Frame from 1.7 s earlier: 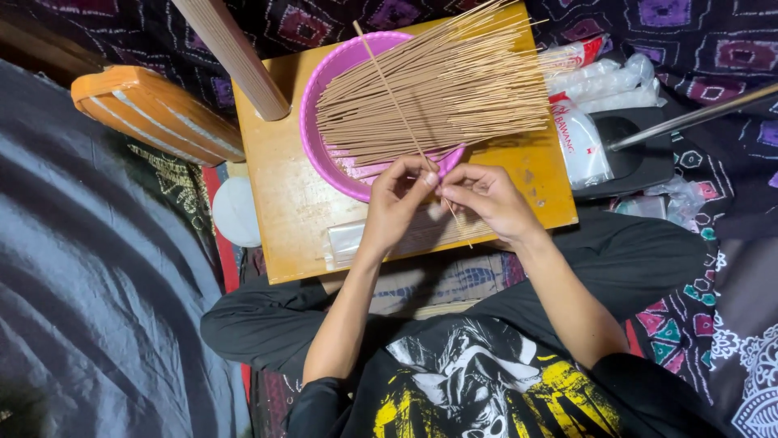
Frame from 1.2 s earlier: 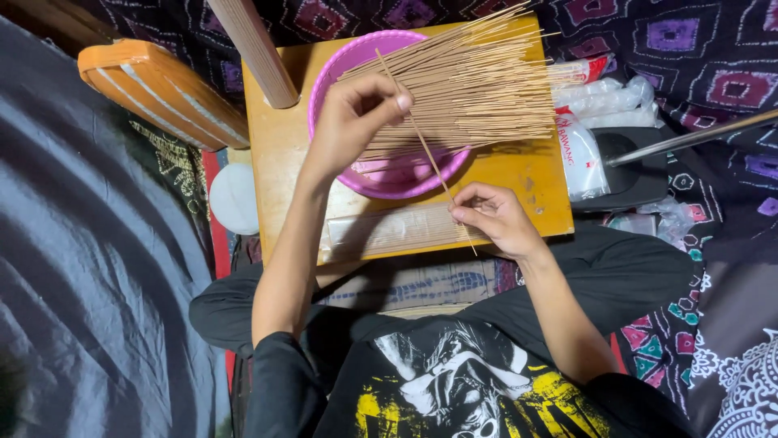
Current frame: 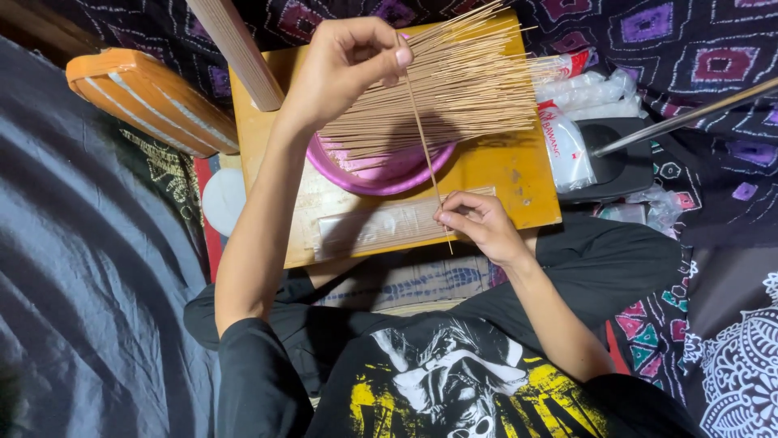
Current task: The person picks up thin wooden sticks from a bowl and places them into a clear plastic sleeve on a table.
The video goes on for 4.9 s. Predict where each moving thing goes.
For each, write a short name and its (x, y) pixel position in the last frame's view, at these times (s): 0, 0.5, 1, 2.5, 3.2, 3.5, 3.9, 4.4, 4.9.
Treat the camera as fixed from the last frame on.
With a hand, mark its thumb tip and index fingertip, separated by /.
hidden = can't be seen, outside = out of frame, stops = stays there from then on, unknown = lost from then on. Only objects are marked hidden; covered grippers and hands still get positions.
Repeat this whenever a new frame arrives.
thin wooden stick: (424, 144) (451, 163) (419, 129) (359, 154) (431, 96) (434, 99) (449, 110) (448, 117) (452, 140)
left hand: (411, 61)/(409, 64) (454, 167)/(453, 159) (396, 65)/(391, 65) (425, 158)/(419, 149) (409, 178)/(402, 158) (423, 198)/(426, 192) (420, 199)/(427, 192) (405, 194)/(415, 190) (394, 185)/(399, 177)
right hand: (442, 220)/(438, 217) (444, 179)/(451, 174) (445, 206)/(446, 201) (436, 158)/(429, 154) (419, 177)/(421, 168) (410, 163)/(408, 152) (437, 120)/(435, 114) (447, 126)/(441, 122) (449, 147)/(446, 139)

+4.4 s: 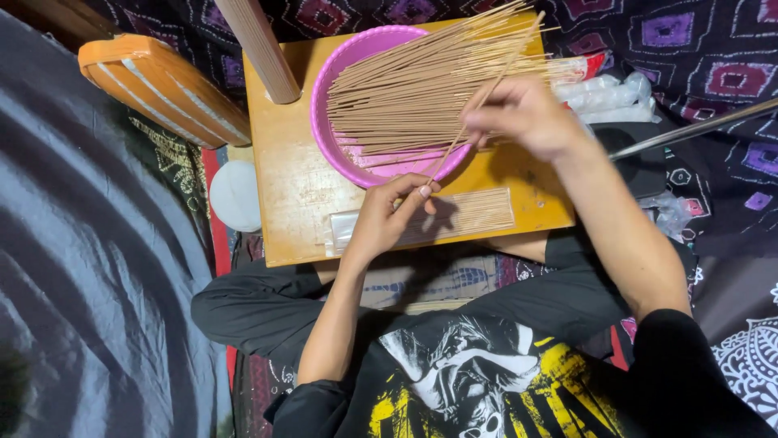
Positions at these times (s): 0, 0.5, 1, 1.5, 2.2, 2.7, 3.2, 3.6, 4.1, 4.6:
thin wooden stick: (477, 113) (477, 137) (511, 143) (464, 147) (424, 101) (437, 127) (465, 91) (440, 128) (404, 94) (439, 124)
left hand: (429, 190)/(439, 186) (417, 181)/(421, 173) (419, 165)/(417, 167) (414, 177)/(419, 172) (437, 152)/(448, 158) (418, 26)/(442, 34) (478, 148)/(475, 153) (417, 25)/(425, 36) (472, 142)/(469, 140) (354, 88)/(358, 84)
right hand: (474, 122)/(468, 118) (473, 144)/(469, 135) (448, 160)/(445, 144) (460, 151)/(457, 126) (462, 183)/(444, 181) (453, 225)/(454, 216) (472, 169)/(468, 164) (461, 214)/(461, 204) (481, 149)/(472, 149) (514, 160)/(508, 154)

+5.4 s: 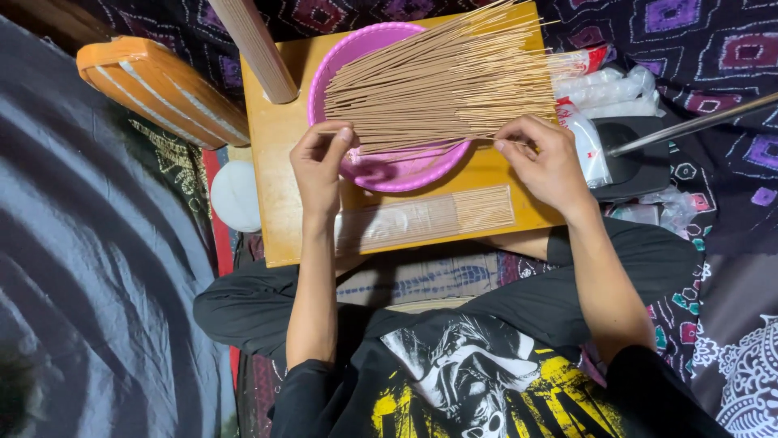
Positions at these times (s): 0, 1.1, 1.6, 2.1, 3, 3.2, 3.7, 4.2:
thin wooden stick: (425, 137) (420, 150) (398, 168) (485, 173) (551, 197) (538, 194) (500, 184) (476, 187)
left hand: (352, 129)/(353, 124) (353, 159)/(350, 151) (423, 171)/(416, 161) (381, 190)/(383, 195) (497, 213)/(495, 205) (458, 216)/(455, 200) (411, 210)/(406, 193) (409, 209)/(405, 190)
right hand: (499, 144)/(493, 141) (494, 149)/(487, 147) (469, 165)/(465, 162) (592, 178)/(589, 168) (644, 208)/(640, 198) (625, 204)/(622, 197) (584, 186)/(581, 177) (564, 183)/(560, 175)

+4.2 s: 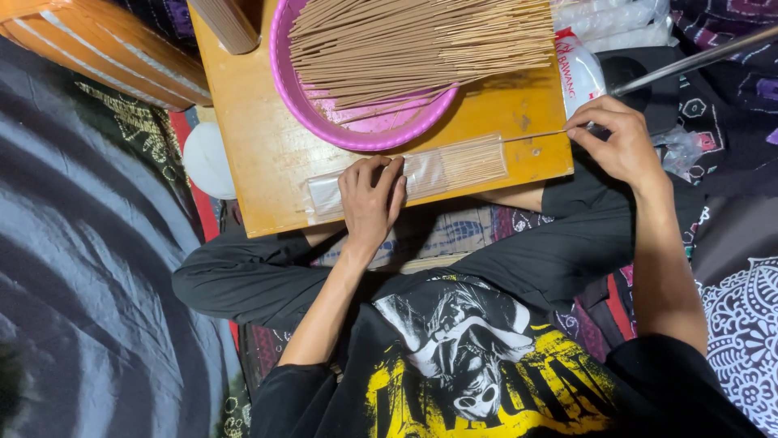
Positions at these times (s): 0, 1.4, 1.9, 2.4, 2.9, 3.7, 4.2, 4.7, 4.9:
thin wooden stick: (477, 145) (443, 149) (416, 157) (408, 155) hidden hidden hidden hidden hidden
left hand: (403, 178)/(398, 157) (411, 182)/(406, 156) (412, 183)/(410, 162) (410, 180)/(408, 161) (409, 190)/(402, 164) (399, 205)/(384, 162) (394, 201)/(380, 164) (412, 216)/(406, 169) (421, 221)/(409, 170)
right hand: (575, 136)/(571, 127) (543, 138)/(542, 128) (514, 146)/(507, 137) (509, 151)/(506, 135) (515, 148)/(512, 135) (433, 195)/(434, 157) (440, 192)/(442, 156) (377, 237)/(402, 240) (404, 224)/(432, 229)

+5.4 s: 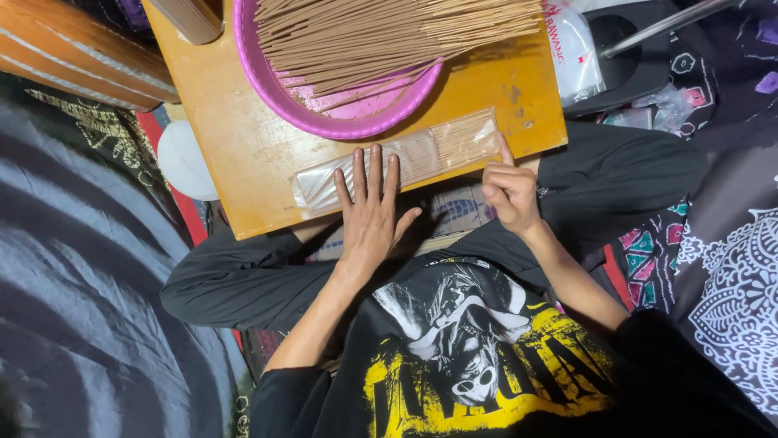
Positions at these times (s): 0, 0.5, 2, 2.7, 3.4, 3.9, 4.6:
thin wooden stick: hidden hidden (414, 78) (423, 65) (337, 52) (336, 72) (356, 76)
left hand: (423, 209)/(395, 155) (422, 206)/(404, 154) (420, 167)/(419, 144) (436, 128)/(433, 98) (414, 94)/(406, 92) (423, 103)/(417, 93) (342, 69)/(334, 62)
right hand: (479, 182)/(492, 207) (506, 158)/(501, 194) (486, 58)/(490, 61) (490, 55)/(486, 51) (437, 116)/(433, 106) (430, 114)/(423, 109) (445, 110)/(434, 110)

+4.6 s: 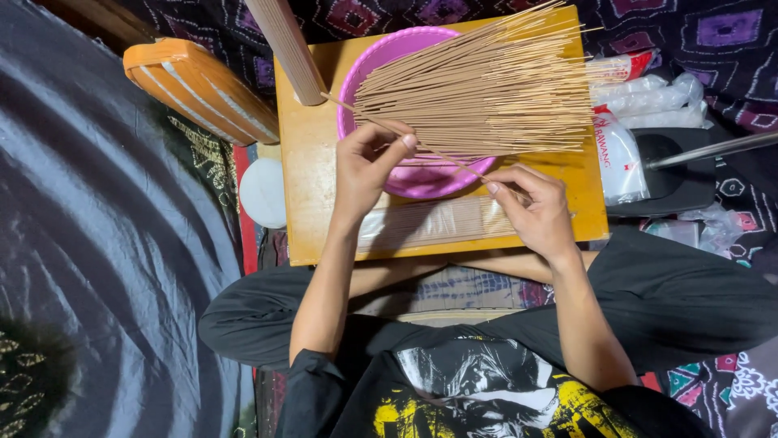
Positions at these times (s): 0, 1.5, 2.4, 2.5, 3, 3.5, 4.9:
thin wooden stick: (423, 147) (461, 117) (489, 74) (493, 67) (467, 82) (477, 86) (505, 115)
left hand: (414, 140)/(409, 134) (459, 73)/(457, 72) (467, 155)/(473, 153) (465, 157)/(472, 155) (458, 142)/(465, 133) (443, 165)/(447, 160) (450, 145)/(452, 134)
right hand: (492, 187)/(483, 186) (480, 198)/(474, 192) (467, 109)/(466, 102) (470, 104)/(469, 98) (465, 103)/(459, 98) unknown

